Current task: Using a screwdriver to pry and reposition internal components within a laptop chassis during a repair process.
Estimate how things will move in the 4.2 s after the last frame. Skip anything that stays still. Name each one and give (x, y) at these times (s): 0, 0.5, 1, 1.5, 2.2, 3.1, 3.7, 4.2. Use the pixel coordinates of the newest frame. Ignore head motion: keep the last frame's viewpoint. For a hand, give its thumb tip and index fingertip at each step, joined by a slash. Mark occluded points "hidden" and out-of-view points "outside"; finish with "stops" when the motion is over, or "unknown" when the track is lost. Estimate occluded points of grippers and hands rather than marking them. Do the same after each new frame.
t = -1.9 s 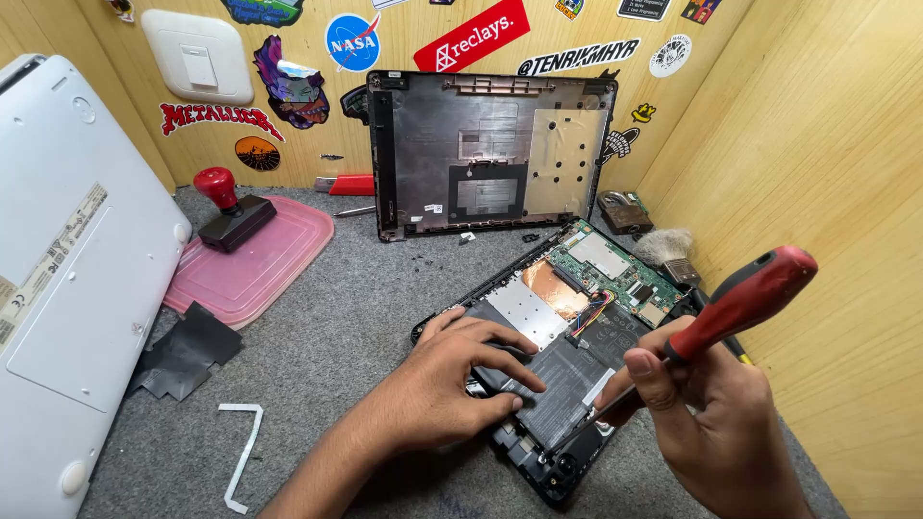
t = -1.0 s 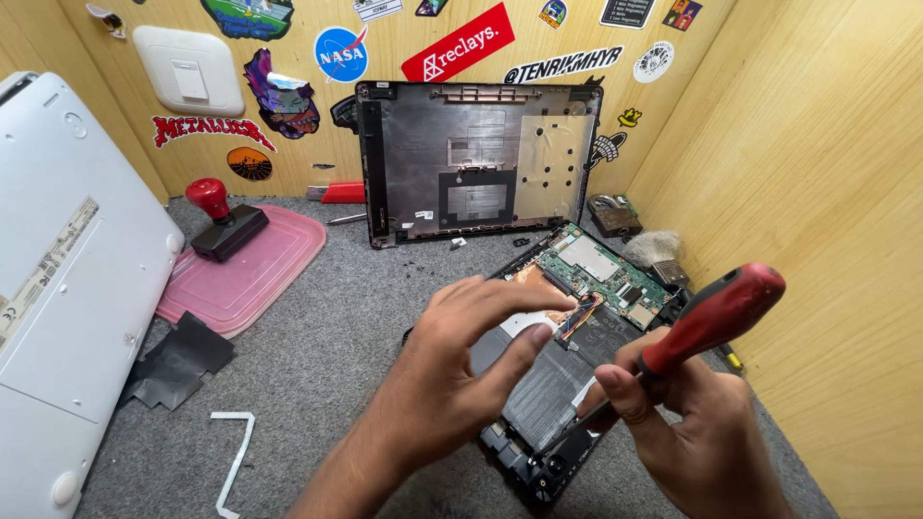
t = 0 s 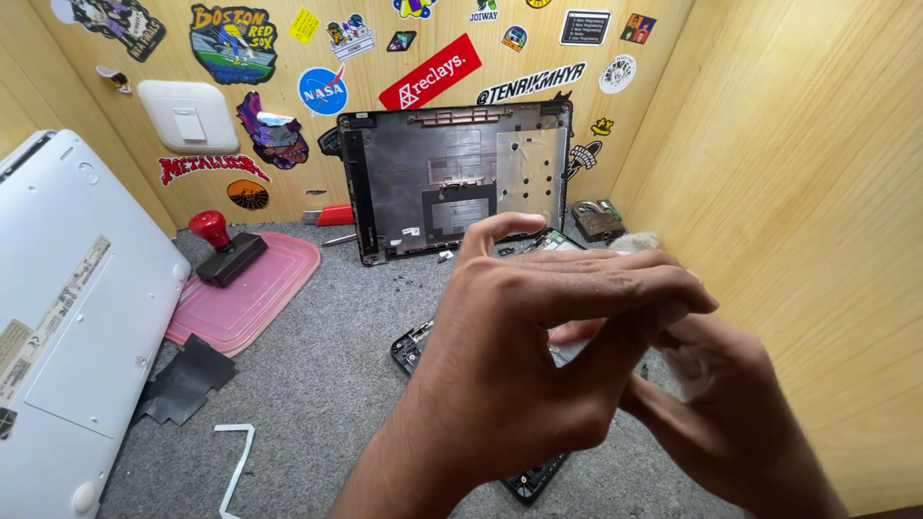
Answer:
red-handled screwdriver: (574, 334) hidden hidden hidden (553, 341) (561, 334) (588, 331) (593, 330)
left hand: (643, 316)/(704, 313) (655, 297)/(689, 297) (627, 306)/(668, 321) (586, 332)/(631, 374) (591, 325)/(616, 370) (599, 317)/(623, 345) (629, 320)/(659, 314) (643, 319)/(674, 316)
right hand: (590, 371)/(579, 338) (588, 385)/(554, 320) (572, 392)/(605, 369) (549, 363)/(552, 300) (572, 377)/(570, 339) (572, 391)/(553, 343) (564, 391)/(562, 375) (566, 413)/(551, 325)

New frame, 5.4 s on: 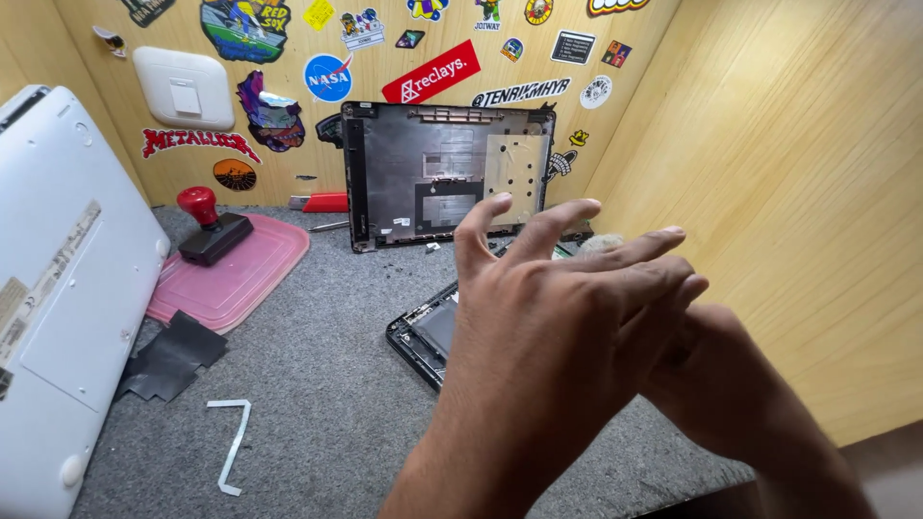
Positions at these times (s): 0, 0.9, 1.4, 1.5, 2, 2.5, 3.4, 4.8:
red-handled screwdriver: hidden (599, 291) (571, 295) (576, 291) (600, 292) (584, 284) (677, 246) (707, 307)
left hand: (698, 292)/(677, 304) (658, 274)/(669, 262) (636, 276)/(649, 250) (633, 275)/(651, 251) (658, 278)/(685, 257) (639, 276)/(665, 255) (388, 387)/(404, 354) (475, 422)/(466, 404)
right hand: (604, 371)/(588, 311) (577, 359)/(546, 289) (564, 336)/(565, 322) (563, 332)/(606, 320) (566, 339)/(593, 342) (581, 343)/(581, 339) (653, 242)/(640, 248) (688, 297)/(684, 299)

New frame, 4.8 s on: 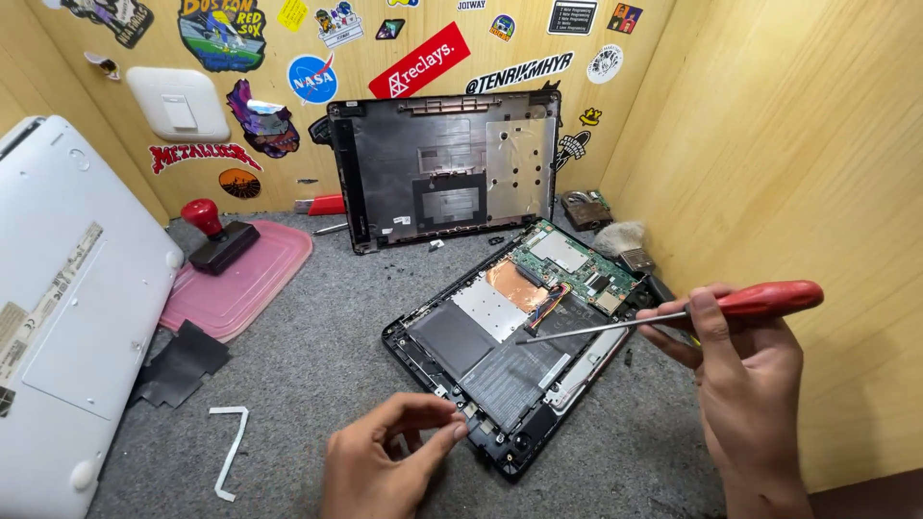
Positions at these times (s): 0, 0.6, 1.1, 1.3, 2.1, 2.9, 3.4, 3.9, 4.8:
red-handled screwdriver: (725, 306) (656, 343) (656, 346) (658, 347) (636, 362) (660, 349) (653, 356) (654, 342) (664, 344)
left hand: (467, 431)/(458, 412) (452, 445)/(440, 398) (448, 440)/(432, 401) (446, 441)/(432, 399) (452, 443)/(436, 406) (444, 438)/(432, 407) stops
right hand: (703, 295)/(699, 297) (627, 336)/(617, 346) (625, 343)/(615, 354) (627, 343)/(615, 353) (595, 366)/(600, 364) (629, 342)/(618, 350) (618, 358)/(617, 360) (628, 335)/(618, 342) (635, 341)/(632, 340)

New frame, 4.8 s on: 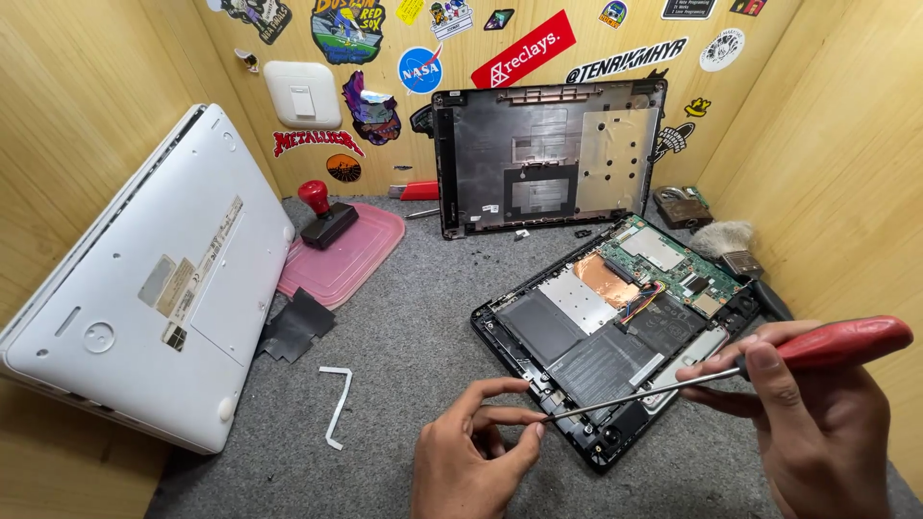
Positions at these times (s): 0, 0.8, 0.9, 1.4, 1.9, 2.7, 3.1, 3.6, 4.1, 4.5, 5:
red-handled screwdriver: (793, 353) (795, 355) (794, 355) (777, 362) (773, 357) (779, 360) (784, 358) (790, 362) (815, 352) (797, 356) (797, 355)
right hand: (758, 347)/(752, 346) (762, 350)/(752, 350) (761, 350)/(750, 350) (736, 356)/(731, 359) (733, 349)/(720, 363) (738, 351)/(727, 360) (739, 351)/(726, 362) (744, 352)/(730, 367) (776, 344)/(755, 354) (758, 346)/(736, 362) (762, 343)/(746, 357)

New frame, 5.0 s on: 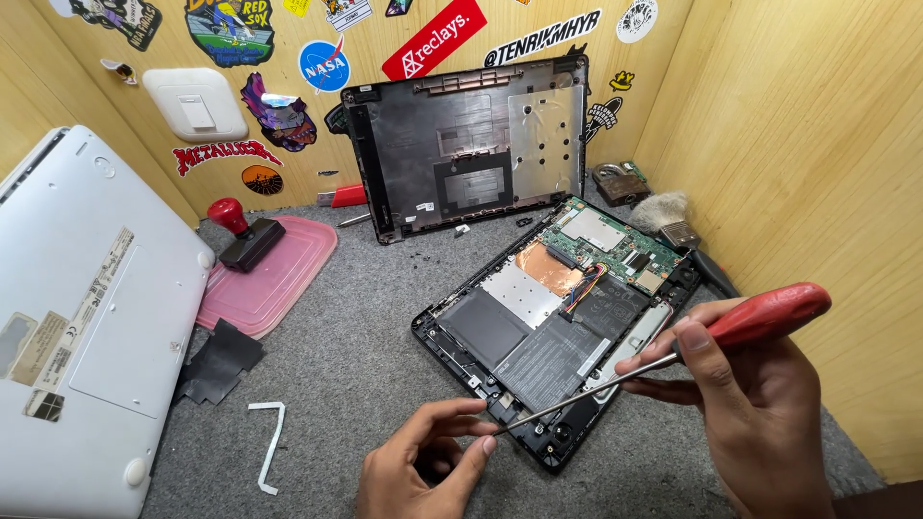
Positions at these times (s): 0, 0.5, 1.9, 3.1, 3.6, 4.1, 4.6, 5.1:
red-handled screwdriver: (723, 332) (723, 337) (723, 338) (847, 289) (836, 290) stops
left hand: (491, 440)/(483, 404) (486, 439)/(475, 411) (484, 438)/(468, 436) (490, 442)/(483, 421) stops
right hand: (689, 323)/(676, 338) (680, 336)/(674, 348) (686, 336)/(675, 343) (805, 278)/(792, 291) (792, 277)/(782, 293) stops

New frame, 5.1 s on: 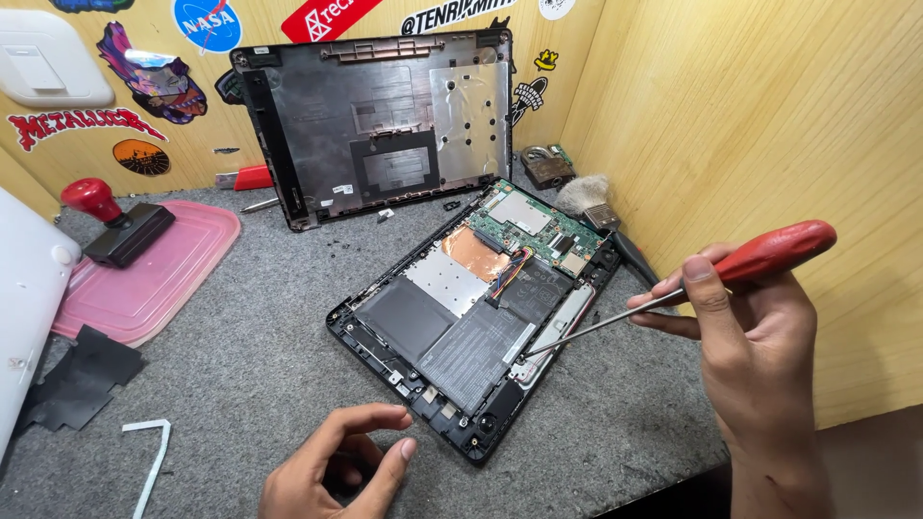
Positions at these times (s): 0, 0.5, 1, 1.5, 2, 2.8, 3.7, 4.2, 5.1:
red-handled screwdriver: (734, 268) (735, 271) (744, 274) (753, 276) (753, 281) (740, 290) (778, 299) (753, 309) (735, 316)
left hand: (406, 442)/(402, 419) (520, 409)/(515, 372) (512, 380)/(520, 368) (514, 391)/(509, 386) (513, 400)/(503, 396) (507, 399)/(473, 415) (498, 388)/(473, 410) stops
right hand: (694, 260)/(689, 269) (694, 263)/(693, 270) (706, 266)/(698, 276) (716, 270)/(704, 275) (712, 279)/(701, 283) (696, 292)/(684, 291) (749, 297)/(731, 292) (717, 308)/(709, 299) (691, 313)/(682, 320)

